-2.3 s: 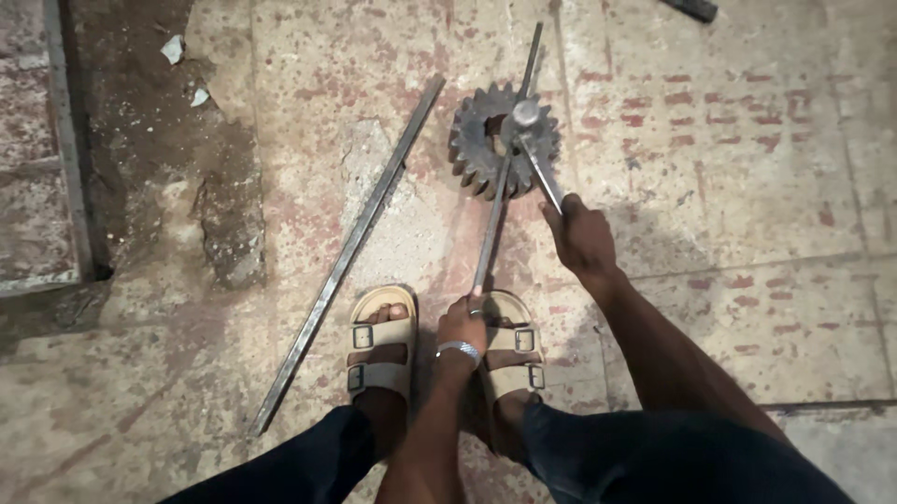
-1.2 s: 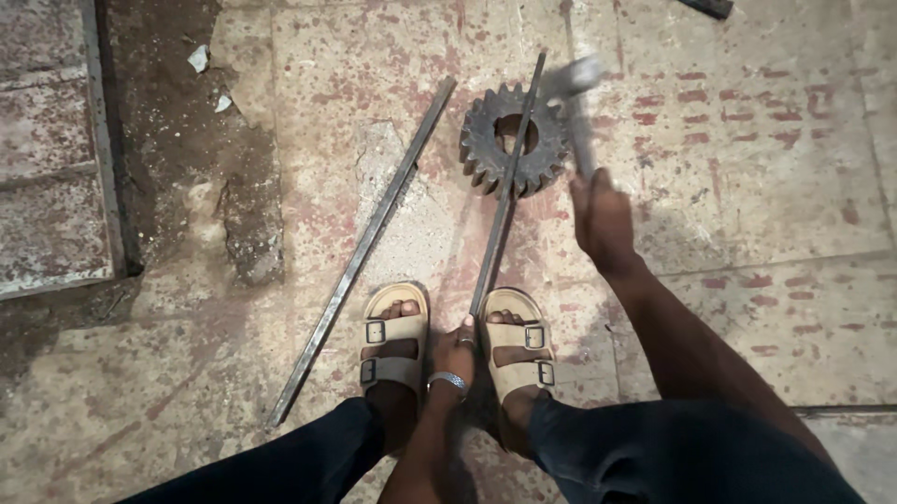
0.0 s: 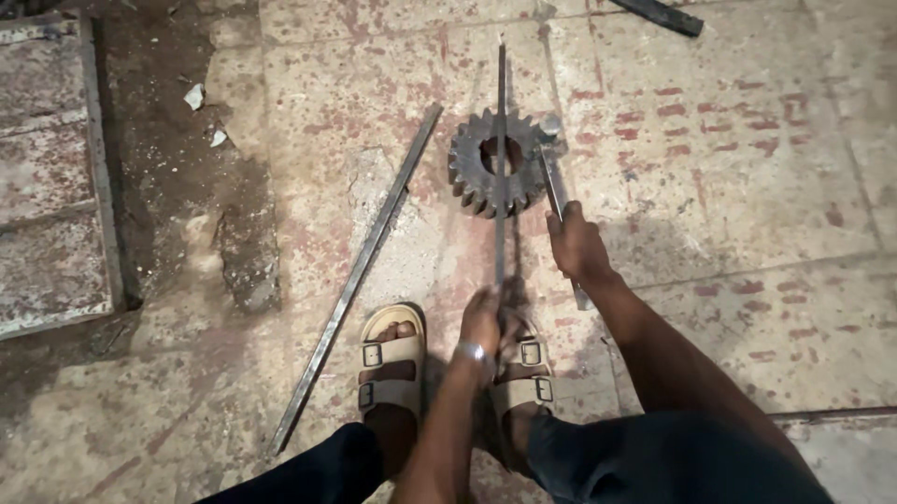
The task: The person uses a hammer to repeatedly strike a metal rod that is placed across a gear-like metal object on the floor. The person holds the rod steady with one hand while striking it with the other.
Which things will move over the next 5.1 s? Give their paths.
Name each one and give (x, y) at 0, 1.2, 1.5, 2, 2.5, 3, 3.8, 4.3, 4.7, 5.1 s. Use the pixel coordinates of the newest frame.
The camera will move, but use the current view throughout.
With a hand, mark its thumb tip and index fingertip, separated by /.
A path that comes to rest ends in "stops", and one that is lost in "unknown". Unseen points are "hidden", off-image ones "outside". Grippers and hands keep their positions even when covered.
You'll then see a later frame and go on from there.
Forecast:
steel hammer: (552, 179) (546, 121) (559, 135) (565, 156) (555, 158) (561, 153) (572, 140) (562, 167) (546, 192) (576, 142)
thin metal rod: (502, 175) (528, 116) (530, 126) (513, 150) (499, 164) (508, 174) (518, 165) (513, 169) (506, 153) (512, 154)
left hand: (495, 287)/(513, 301) (552, 146)/(567, 170) (551, 168)/(565, 190) (513, 214)/(531, 224) (495, 284)/(505, 298) (494, 312)/(486, 319) (485, 289)/(493, 317) (481, 278)/(495, 312) (479, 265)/(487, 293) (481, 258)/(487, 286)
right hand: (553, 218)/(566, 223) (563, 214)/(563, 210) (569, 180)/(576, 200) (568, 188)/(578, 215) (559, 205)/(570, 223) (563, 202)/(568, 228) (581, 209)/(591, 232) (574, 224)/(585, 244) (557, 236)/(575, 245) (572, 209)/(580, 231)

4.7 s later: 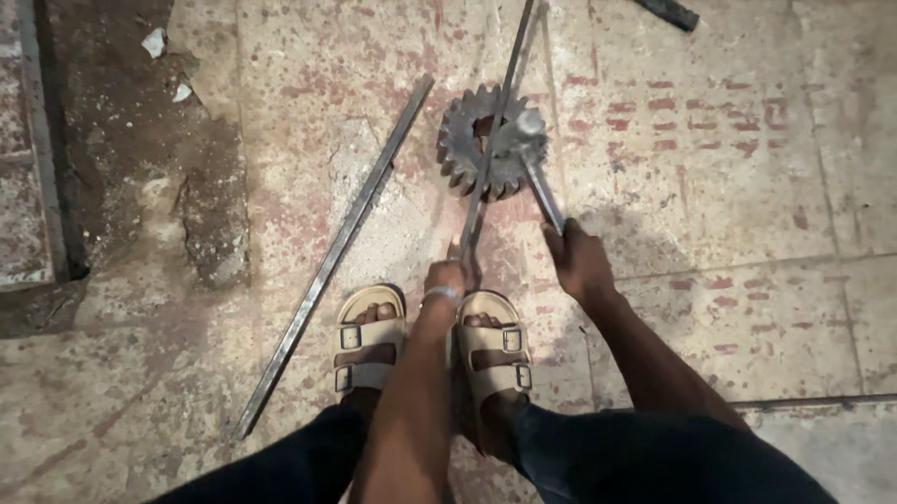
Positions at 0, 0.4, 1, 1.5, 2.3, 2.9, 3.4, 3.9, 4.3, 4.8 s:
steel hammer: (538, 175) (577, 122) (571, 128) (561, 127) (545, 117) (543, 142) (537, 85) (540, 77) (533, 76) (532, 79)
thin metal rod: (495, 129) (501, 131) (501, 150) (487, 181) (482, 170) (494, 167) (533, 101) (534, 88) stops
left hand: (459, 246)/(465, 275) (462, 240)/(466, 269) (462, 281)/(470, 308) (457, 318)/(450, 311) (466, 299)/(484, 328) (499, 242)/(518, 257) (556, 119)/(576, 126) (556, 104)/(585, 106) (554, 107)/(573, 109) (574, 99)/(573, 117)
right hand: (548, 222)/(563, 233) (568, 195)/(572, 219) (568, 205)/(573, 226) (566, 197)/(577, 222) (548, 157)/(552, 171) (544, 188)/(555, 197) (539, 201)/(541, 182) (544, 186)/(529, 157) (538, 190)/(528, 173) (537, 192)/(532, 188)

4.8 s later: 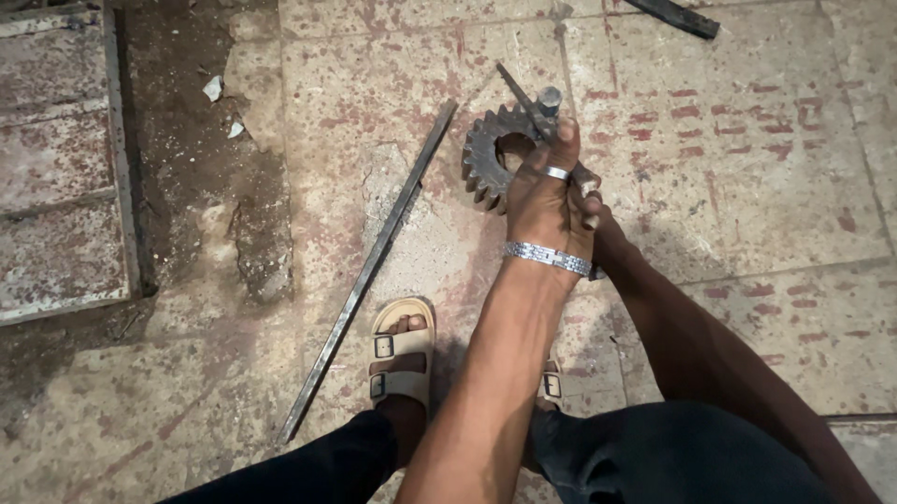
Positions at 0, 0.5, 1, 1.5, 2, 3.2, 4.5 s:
steel hammer: (549, 104) (558, 155) (560, 149) (548, 169) (593, 121) (562, 161) (571, 148)
thin metal rod: (533, 115) (518, 164) (512, 160) (520, 167) (524, 163) (515, 164) (499, 244)
left hand: (572, 121)/(576, 137) (544, 294)/(545, 296) (506, 288)/(505, 300) (511, 288)/(504, 304) (510, 287)/(502, 305) (501, 291)/(491, 307) (482, 376)/(475, 388)
right hand: (557, 208)/(554, 205) (560, 204)/(574, 215) (563, 200)/(572, 210) (561, 217)/(578, 222) (581, 195)/(587, 203) (574, 220)/(584, 234) (582, 210)/(593, 217)

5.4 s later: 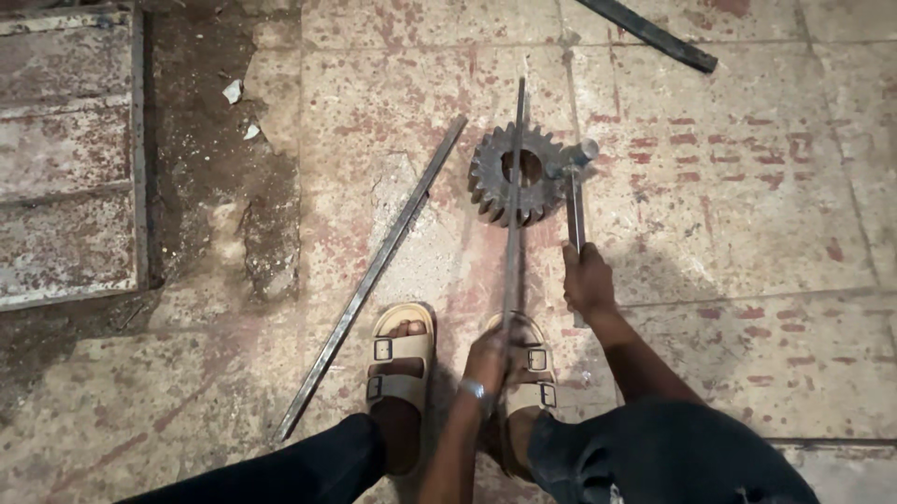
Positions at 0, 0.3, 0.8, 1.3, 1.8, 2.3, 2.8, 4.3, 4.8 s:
steel hammer: (575, 203) (566, 196) (572, 238) (572, 242) (564, 199) (565, 199) (571, 192) (579, 149) (583, 125)
thin metal rod: (514, 203) (531, 153) (549, 130) (560, 117) (515, 159) (511, 154) (512, 175) (498, 261) (496, 269)
left hand: (502, 327)/(519, 333) (541, 193)/(555, 211) (553, 154)/(587, 160) (562, 130)/(586, 134) (523, 241)/(530, 257) (499, 273)/(507, 290) (492, 299)/(494, 308) (372, 461)/(378, 462) (361, 458)/(370, 451)
right hand: (567, 243)/(574, 263) (563, 244)/(571, 259) (559, 246)/(570, 260) (561, 253)/(569, 259) (556, 246)/(569, 260) (557, 243)/(570, 253) (563, 241)/(574, 263) (574, 215)/(584, 222) (580, 203)/(591, 218)

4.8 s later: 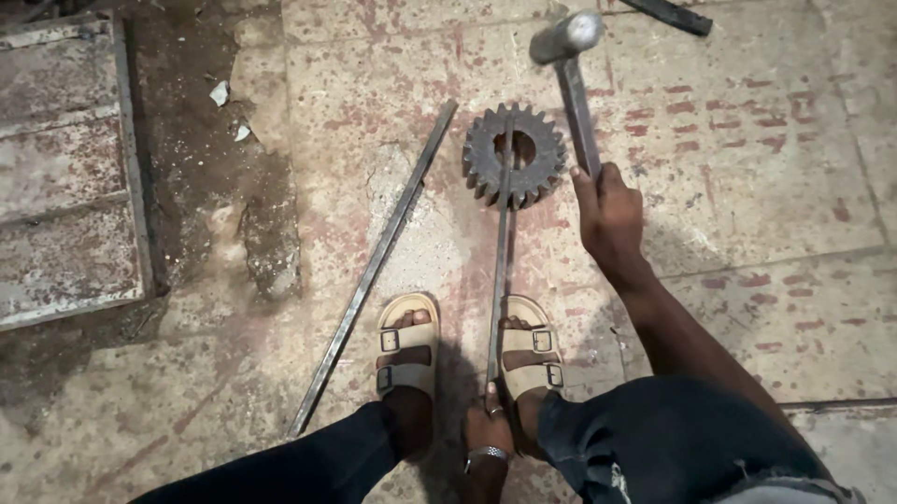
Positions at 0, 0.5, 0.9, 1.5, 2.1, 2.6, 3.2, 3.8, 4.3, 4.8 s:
steel hammer: (576, 101) (569, 150) (558, 167) (521, 139) (521, 139) (520, 140) (531, 193) (573, 171) (565, 131) (545, 146)
thin metal rod: (500, 255) (505, 235) (528, 141) (548, 90) (545, 93) (544, 93) (507, 149) (504, 175) (505, 180) (504, 208)
left hand: (377, 448)/(386, 442) (478, 359)/(479, 369) (533, 207)/(555, 211) (558, 103)/(588, 106) (558, 102)/(581, 117) (549, 100)/(581, 110) (508, 252)/(525, 256) (486, 317)/(497, 326) (491, 317)/(501, 324) (492, 338)/(500, 342)
right hand: (578, 181)/(591, 196) (570, 203)/(578, 224) (555, 240)/(546, 218) (539, 246)/(546, 249) (529, 251)/(540, 244) (532, 255)/(546, 257) (526, 234)/(521, 250) (574, 226)/(575, 252) (575, 199)/(585, 223) (567, 203)/(587, 215)

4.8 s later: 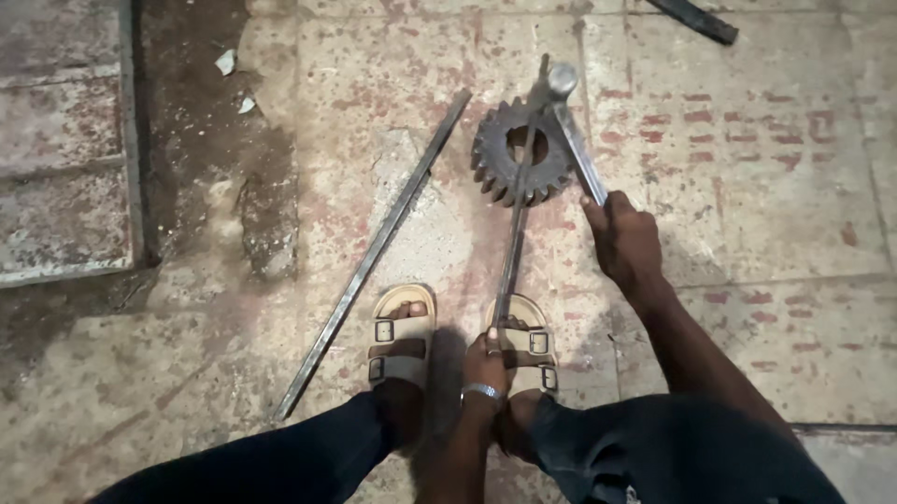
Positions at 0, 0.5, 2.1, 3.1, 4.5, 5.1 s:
steel hammer: (575, 137) (562, 155) (591, 195) (564, 194) (592, 189) (589, 186)
thin metal rod: (520, 199) (521, 211) (529, 125) (543, 106) (577, 34) (578, 32)
left hand: (497, 330)/(504, 335) (492, 348)/(500, 357) (513, 235)/(529, 249) (538, 167)/(554, 175) (586, 47)/(612, 58) (599, 41)/(608, 61)
right hand: (591, 199)/(610, 213) (581, 217)/(602, 223) (585, 228)/(579, 253) (562, 219)/(558, 243) (583, 224)/(601, 238) (582, 224)/(598, 235)

